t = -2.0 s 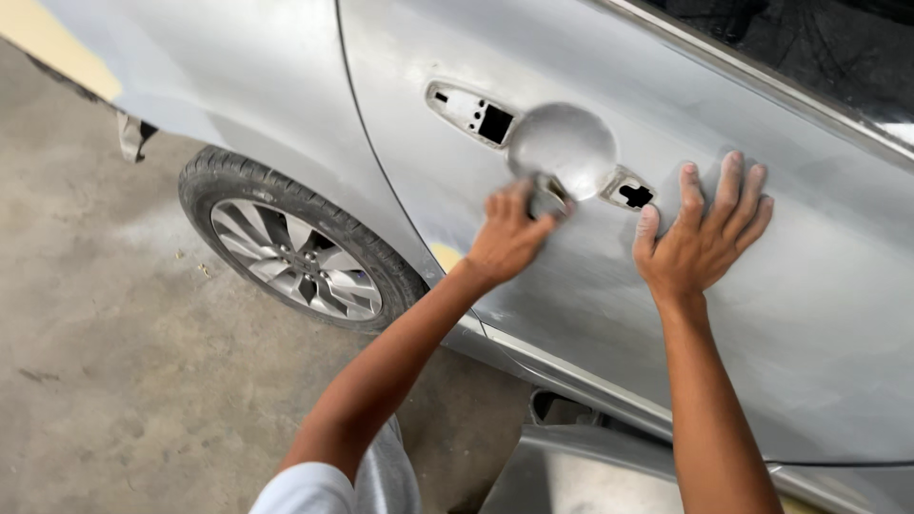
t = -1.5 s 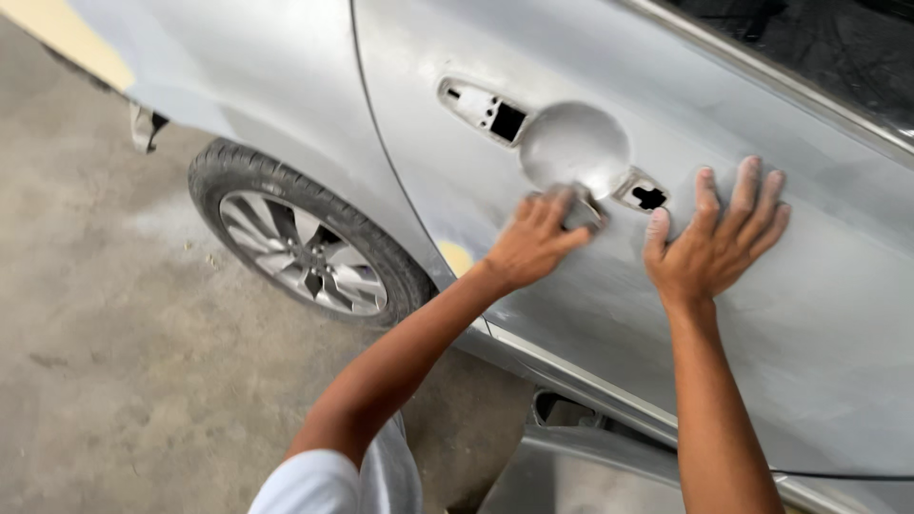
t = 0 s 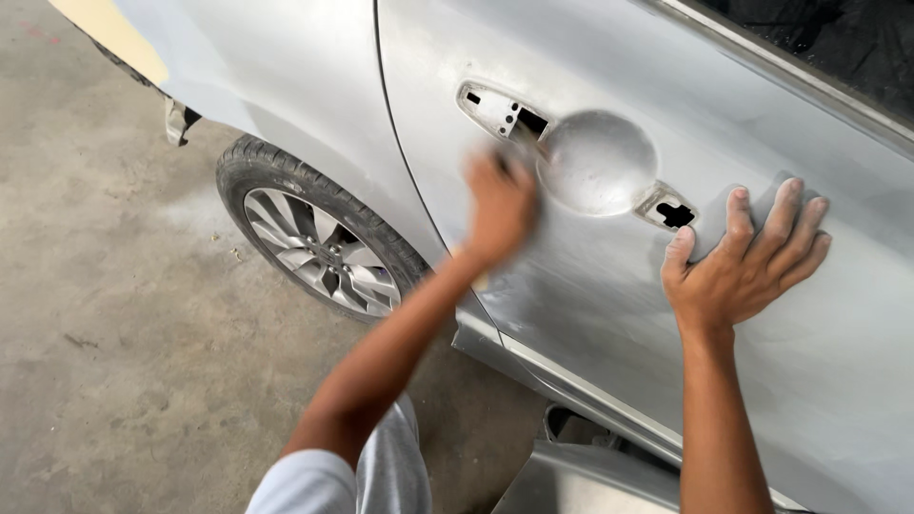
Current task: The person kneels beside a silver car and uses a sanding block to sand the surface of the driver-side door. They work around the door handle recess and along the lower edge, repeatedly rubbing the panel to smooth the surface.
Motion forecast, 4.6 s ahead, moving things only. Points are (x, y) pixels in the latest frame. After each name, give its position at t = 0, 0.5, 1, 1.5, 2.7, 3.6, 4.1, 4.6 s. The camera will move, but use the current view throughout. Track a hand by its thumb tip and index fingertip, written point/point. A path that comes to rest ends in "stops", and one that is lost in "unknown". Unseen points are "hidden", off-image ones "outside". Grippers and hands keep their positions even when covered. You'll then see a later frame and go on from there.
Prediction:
small gray sanding block: (511, 154) (425, 80) (405, 62) (351, 39) (463, 151) (474, 163) (407, 122) (429, 135)
left hand: (525, 173)/(516, 135) (454, 121)/(443, 77) (436, 115)/(420, 67) (399, 77)/(366, 44) (463, 150)/(465, 140) (473, 179)/(479, 153) (448, 165)/(450, 139) (456, 166)/(462, 137)
right hand: (694, 227)/(738, 191) (682, 226)/(724, 193) (679, 224)/(719, 193) (676, 229)/(719, 192) stops

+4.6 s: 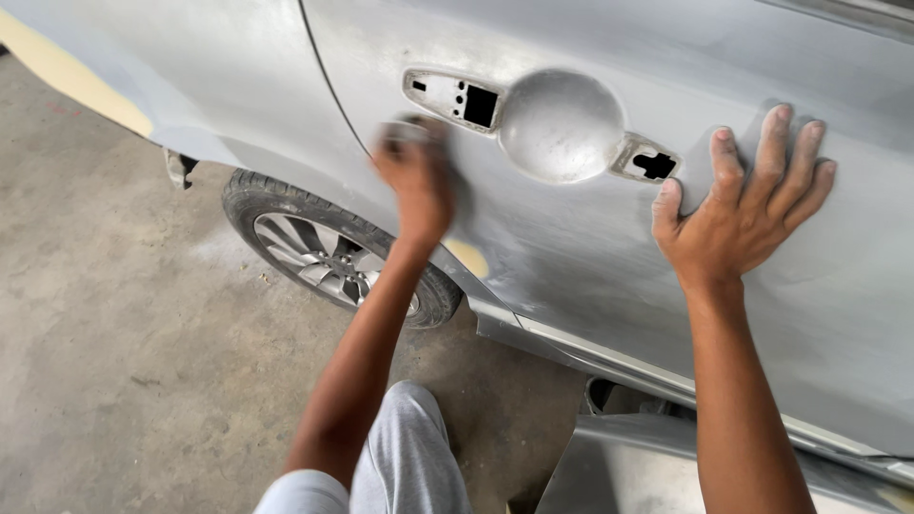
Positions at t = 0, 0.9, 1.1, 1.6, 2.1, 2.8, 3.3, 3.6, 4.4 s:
small gray sanding block: (408, 134) (402, 134) (395, 128) (471, 155) (372, 66) (339, 14) (359, 1) (383, 5) (352, 41)
left hand: (443, 160)/(440, 129) (445, 168)/(450, 137) (435, 158)/(427, 122) (446, 152)/(454, 121) (400, 98)/(393, 67) (376, 45)/outside (408, 27)/outside (419, 48)/outside (382, 78)/(364, 31)

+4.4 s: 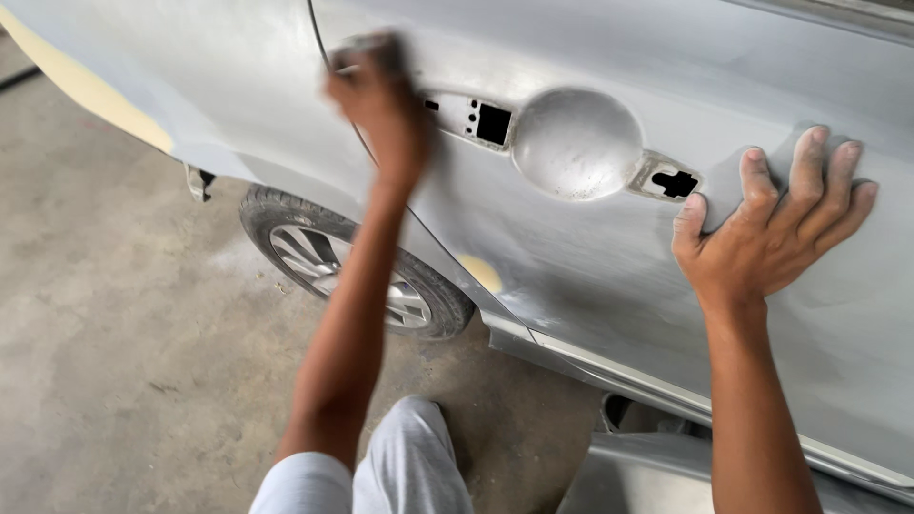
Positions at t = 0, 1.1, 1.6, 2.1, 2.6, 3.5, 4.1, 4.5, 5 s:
small gray sanding block: (367, 56) (607, 84) (483, 24) (431, 16) outside (316, 34) (482, 62) (322, 34) (312, 36)
left hand: (396, 92)/(379, 46) (564, 109)/(576, 77) (497, 85)/(508, 38) (446, 60)/(457, 14) (372, 28)/outside (361, 55)/(349, 2) (483, 102)/(510, 59) (376, 62)/(357, 1) (364, 57)/outside
right hand: (706, 206)/(747, 160) (699, 195)/(744, 153) (686, 191)/(727, 153) (687, 196)/(729, 155) (693, 205)/(734, 160) (716, 215)/(761, 165) (723, 212)/(768, 166) (709, 214)/(756, 165) (702, 213)/(749, 167)

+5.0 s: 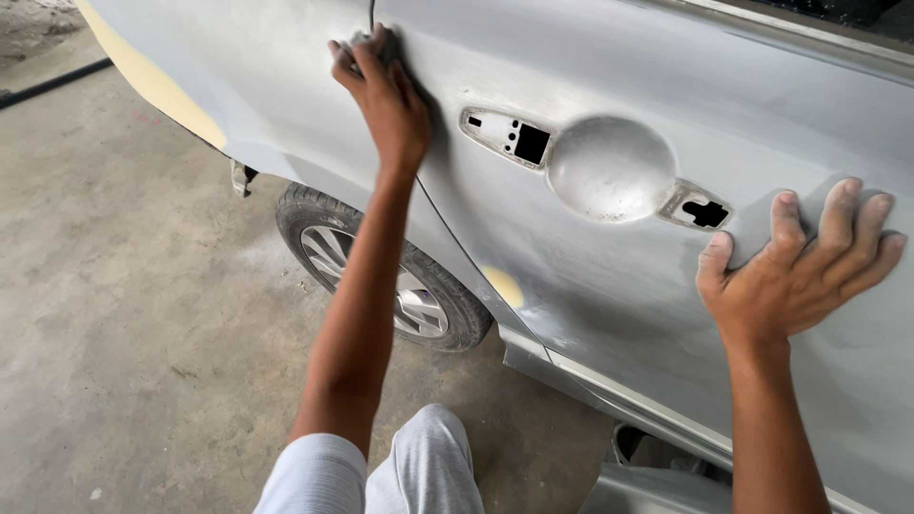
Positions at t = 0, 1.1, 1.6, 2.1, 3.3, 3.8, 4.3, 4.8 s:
small gray sanding block: (366, 51) (423, 60) (354, 87) hidden (554, 96) (474, 75) (461, 68) (451, 81)
left hand: (410, 74)/(398, 20) (458, 98)/(459, 40) (385, 95)/(357, 64) (463, 104)/(459, 66) (526, 128)/(575, 117) (454, 101)/(478, 99) (449, 94)/(468, 90) (453, 100)/(482, 75)
right hand: (730, 245)/(781, 204) (744, 249)/(795, 204) (751, 252)/(803, 202) (764, 251)/(822, 202) (755, 249)/(811, 206) (747, 252)/(799, 203) (738, 253)/(793, 205) (727, 242)/(780, 200)

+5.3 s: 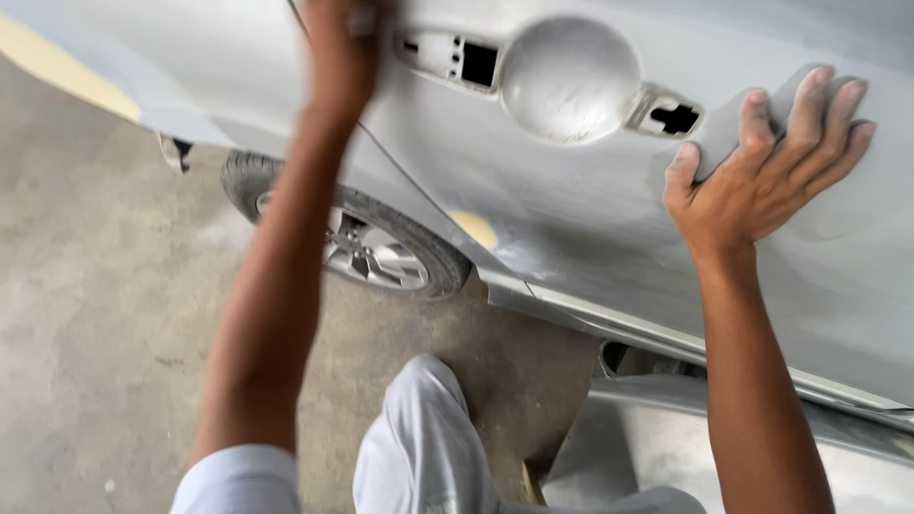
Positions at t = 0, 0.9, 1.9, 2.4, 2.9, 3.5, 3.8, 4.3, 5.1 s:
small gray sanding block: (367, 14) outside outside outside (380, 8) outside (493, 4) outside (532, 34)
left hand: (409, 23)/(427, 9) (327, 5)/outside outside outside (382, 37)/(397, 30) outside (445, 24)/(469, 18) (419, 18)/(432, 9) (472, 54)/(486, 32)
right hand: (698, 151)/(753, 98) (687, 152)/(740, 104) (683, 160)/(737, 107) (686, 156)/(737, 109) (684, 158)/(737, 109) (673, 156)/(727, 109) (690, 159)/(740, 105) (692, 167)/(745, 108) (698, 164)/(750, 112)

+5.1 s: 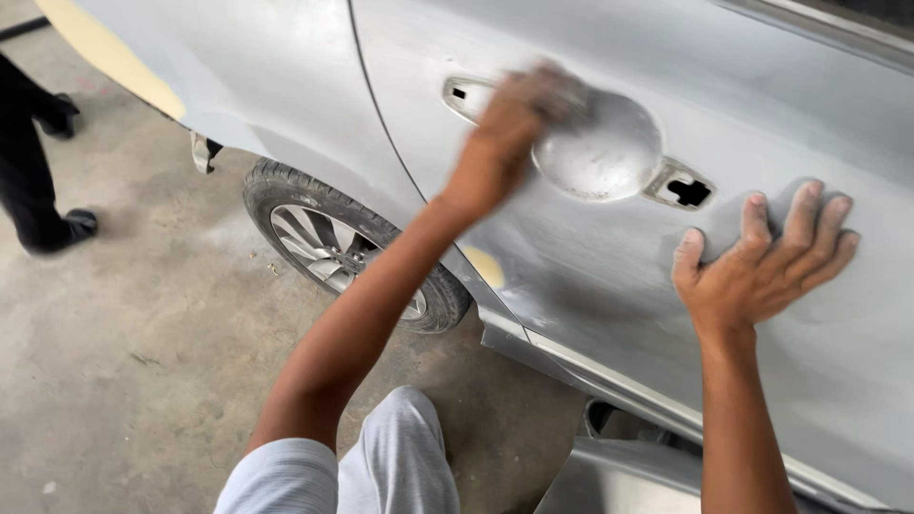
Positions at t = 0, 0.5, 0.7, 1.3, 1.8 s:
small gray sanding block: (563, 97) (587, 103) (418, 32) (351, 28) (349, 26)
left hand: (505, 106)/(522, 89) (538, 117)/(550, 96) (428, 55)/(419, 28) (392, 30)/(365, 17) (383, 26)/(366, 16)

